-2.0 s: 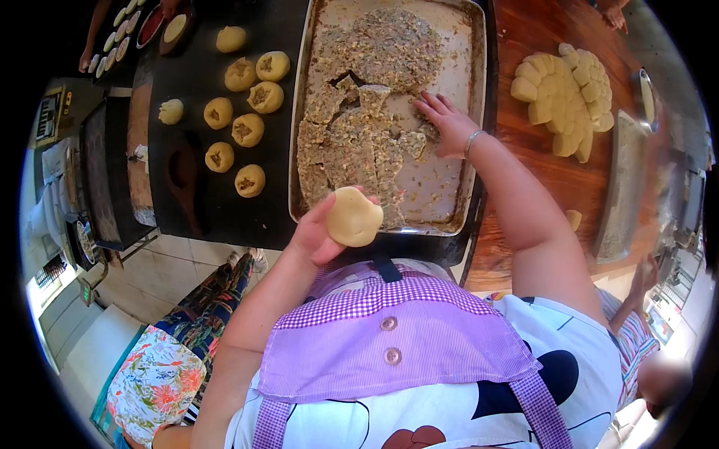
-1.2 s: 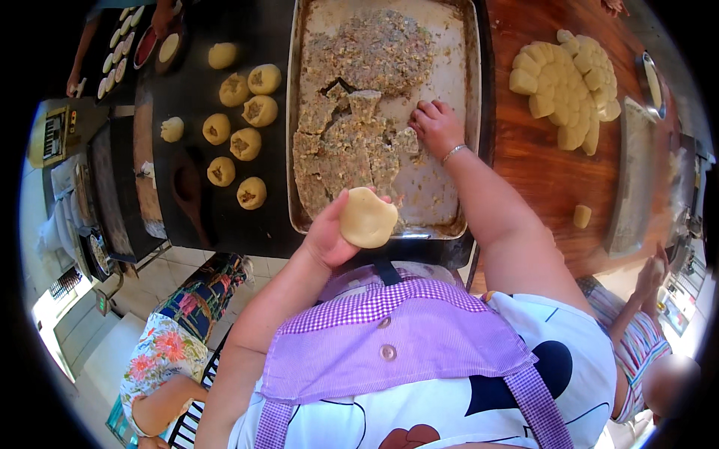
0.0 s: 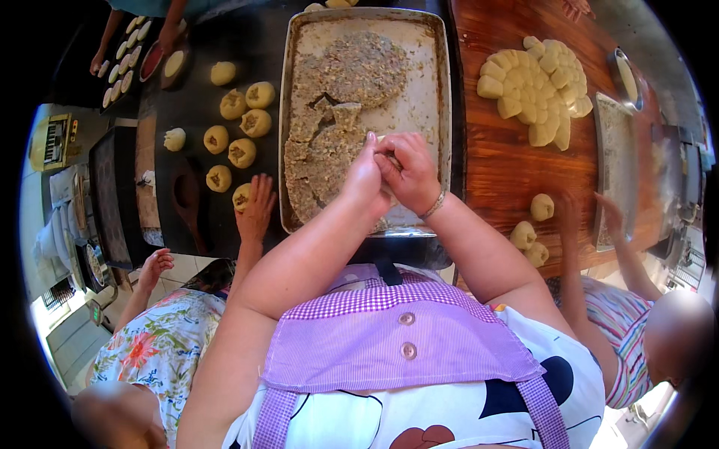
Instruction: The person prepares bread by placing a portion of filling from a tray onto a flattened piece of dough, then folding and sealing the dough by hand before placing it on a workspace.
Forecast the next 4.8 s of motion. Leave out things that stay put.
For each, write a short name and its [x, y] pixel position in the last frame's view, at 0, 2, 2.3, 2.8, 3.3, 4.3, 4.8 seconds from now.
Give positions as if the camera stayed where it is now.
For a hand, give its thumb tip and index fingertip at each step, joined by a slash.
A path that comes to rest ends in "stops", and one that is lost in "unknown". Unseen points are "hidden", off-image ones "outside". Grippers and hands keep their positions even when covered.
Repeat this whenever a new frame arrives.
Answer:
pale dough piece: [384, 168] [392, 197] [381, 184] [390, 170] [396, 166] [391, 163] [399, 156]
portion of nut filling: [385, 161] [384, 190] [386, 185] [392, 170] [396, 171] [390, 167] [401, 155]
left hand: [370, 136]/[398, 139] [366, 158]/[394, 161] [371, 160]/[382, 156] [385, 157]/[386, 150] [394, 159]/[392, 135] [382, 151]/[392, 139] [385, 153]/[402, 137]
right hand: [378, 160]/[382, 144] [444, 192]/[419, 182] [419, 167]/[386, 152] [398, 165]/[396, 149] [440, 144]/[406, 130] [395, 154]/[395, 135] [392, 149]/[405, 127]

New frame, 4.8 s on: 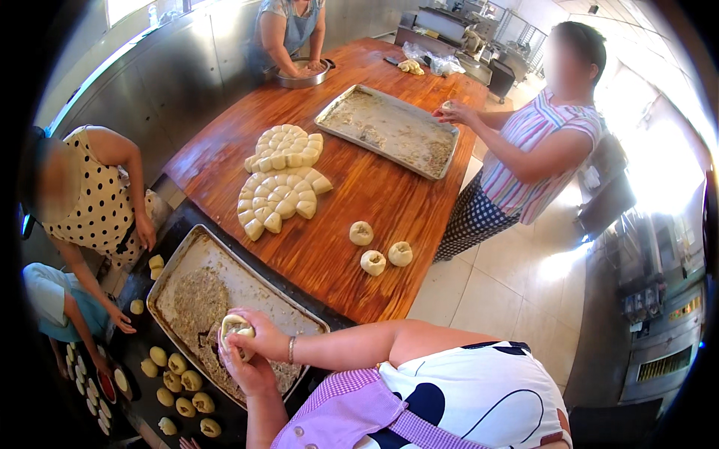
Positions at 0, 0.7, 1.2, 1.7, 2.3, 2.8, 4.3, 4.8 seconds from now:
pale dough piece: [237, 332] [247, 343] [269, 347] [263, 351] [288, 378] outside [364, 379] [345, 383]
left hand: [224, 341]/[228, 323] [234, 337]/[236, 323] [264, 312]/[269, 304] [258, 318]/[259, 311] [267, 346]/[266, 336] [295, 436]/[286, 429] [364, 352]/[337, 342] [330, 355]/[332, 344]
right hand: [229, 335]/[229, 315] [240, 346]/[239, 335] [273, 318]/[265, 309] [262, 311]/[252, 313] [271, 333]/[260, 339] [302, 444]/[291, 445] [339, 340]/[324, 348] [326, 320]/[311, 342]

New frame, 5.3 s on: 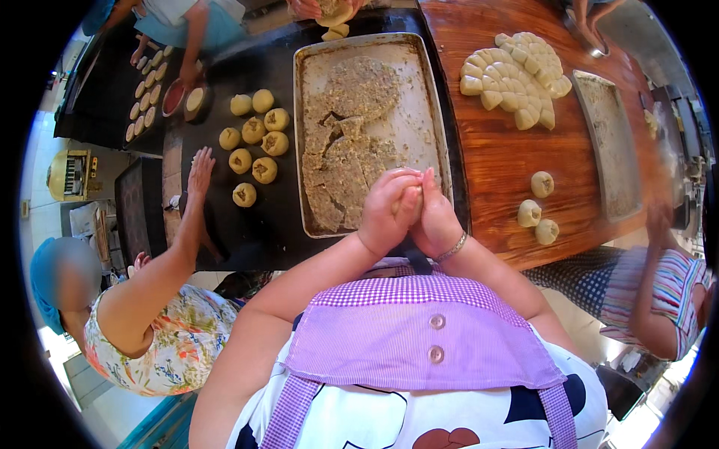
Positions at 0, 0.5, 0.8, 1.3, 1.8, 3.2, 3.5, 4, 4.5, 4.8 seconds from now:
pale dough piece: [409, 202] [396, 202] [399, 220] [383, 208] [202, 185] [213, 179] stops
pale dough piece: [525, 119] [525, 119] [525, 119] [525, 119] hidden [518, 121] [516, 133] [497, 201] stops
left hand: [422, 197]/[419, 181] [413, 206]/[401, 179] [396, 214]/[397, 192] [358, 195]/[372, 191] [191, 184]/[195, 183] [353, 224]/[359, 210] [366, 218]/[372, 209] [384, 217]/[389, 209] [381, 215]/[385, 208] [386, 218]/[391, 211]
right hand: [430, 170]/[398, 175] [416, 173]/[394, 162] [415, 163]/[375, 169] [386, 179]/[382, 164] [446, 186]/[439, 182] [503, 126]/[525, 119] [501, 136]/[512, 128] [482, 214]/[492, 191] [469, 192]/[482, 169] [469, 178]/[486, 160]

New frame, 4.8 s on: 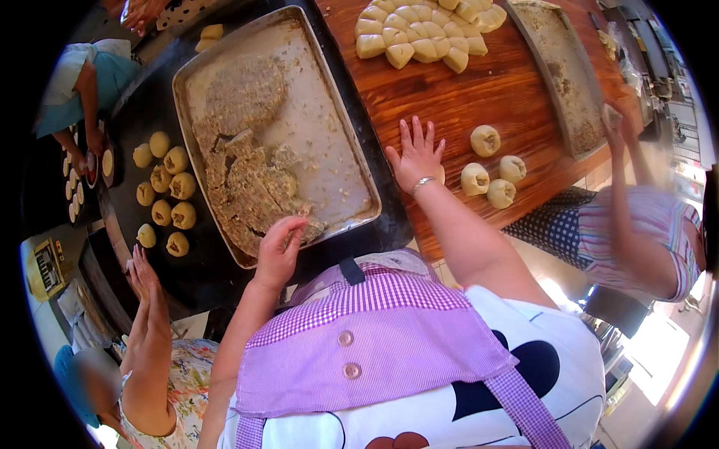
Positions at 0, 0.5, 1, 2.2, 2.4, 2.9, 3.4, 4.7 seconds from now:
pale dough piece: [425, 176] [426, 184] [421, 175] [226, 266] [223, 262] [254, 262] [277, 233] [268, 197]
portion of nut filling: [283, 157] [283, 157] [283, 157] [306, 153] [305, 154] [279, 226] [295, 209] [292, 181]
left hand: [301, 232]/[304, 223] [311, 239]/[314, 231] [321, 236]/[322, 224] [239, 236]/[257, 221] [241, 232]/[256, 218] [250, 211]/[278, 194] [270, 203]/[288, 189] [248, 186]/[257, 158]
right hand: [390, 149]/[406, 122] [399, 170]/[407, 140] [429, 179]/[447, 168] [307, 167]/[302, 138] [305, 169]/[305, 134] [299, 239]/[245, 201] [312, 175]/[282, 191] [301, 144]/[285, 141]

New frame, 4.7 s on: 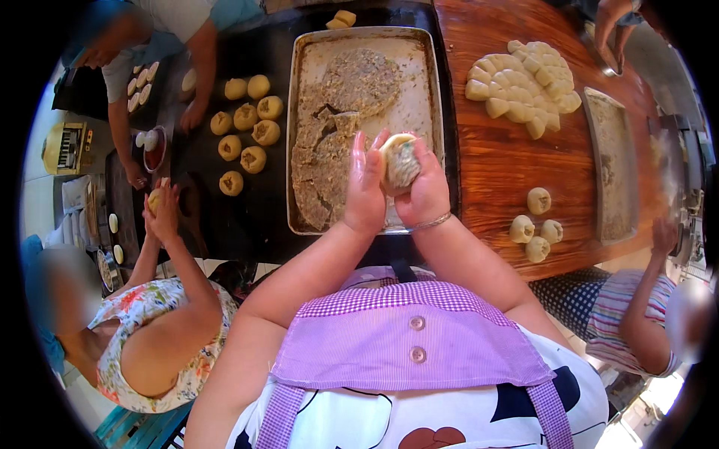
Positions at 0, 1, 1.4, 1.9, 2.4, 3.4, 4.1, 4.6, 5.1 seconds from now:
pale dough piece: [400, 163] [396, 163] [405, 159] [378, 175] [385, 169] [388, 185] [376, 193] [387, 211] [382, 208]
portion of nut filling: [402, 166] [400, 163] [390, 167] [378, 173] [390, 166] [389, 181] hidden hidden hidden
left hand: [370, 150]/[377, 134] [391, 166]/[387, 144] [417, 178]/[381, 125] [351, 159]/[373, 146] [361, 153]/[373, 142] [367, 168]/[380, 161] [359, 180]/[370, 159] [390, 203]/[393, 184] [385, 206]/[382, 185]
right hand: [422, 141]/[405, 133] [399, 163]/[400, 149] [404, 149]/[398, 145] [407, 163]/[391, 141] [408, 152]/[391, 149] [383, 194]/[388, 158] [387, 176]/[379, 167] [398, 171]/[380, 158] [397, 169]/[365, 168]

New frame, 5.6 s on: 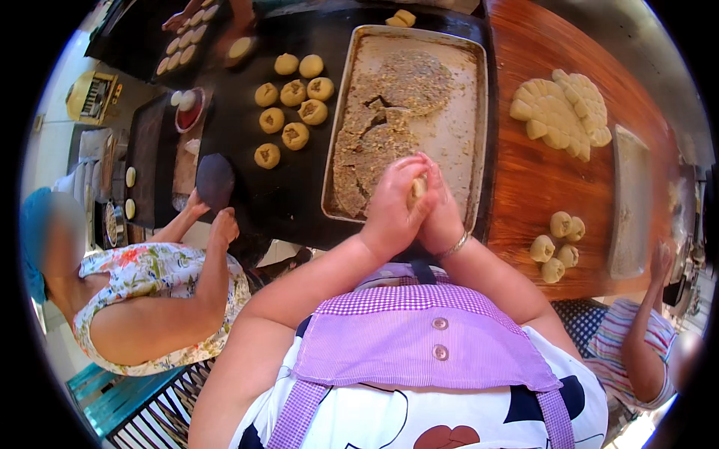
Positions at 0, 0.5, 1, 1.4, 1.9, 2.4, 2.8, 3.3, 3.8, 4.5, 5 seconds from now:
pale dough piece: [418, 190] [398, 190] [274, 157] [243, 136] stops
pale dough piece: [536, 129] [536, 129] [536, 129] [536, 129] [531, 128] [521, 212] [526, 219] [521, 222] [522, 228] [514, 225] [408, 204]
left hand: [432, 193]/[426, 168] [390, 182]/[396, 161] [249, 153]/[258, 147] [264, 120]/[244, 105] [339, 203]/[344, 189] [386, 201]/[395, 194] [396, 212]/[403, 206] [413, 207]/[419, 203] [411, 225]/[418, 220] [418, 227]/[425, 218] [366, 173]/[408, 178]
right hand: [434, 171]/[415, 155] [412, 148]/[390, 141] [397, 169]/[395, 157] [517, 160]/[534, 155] [516, 139]/[527, 134] [497, 222]/[512, 202] [501, 218]/[520, 198] [495, 198]/[513, 182] [481, 206]/[499, 186] [509, 228]/[523, 232] [447, 196]/[445, 189]

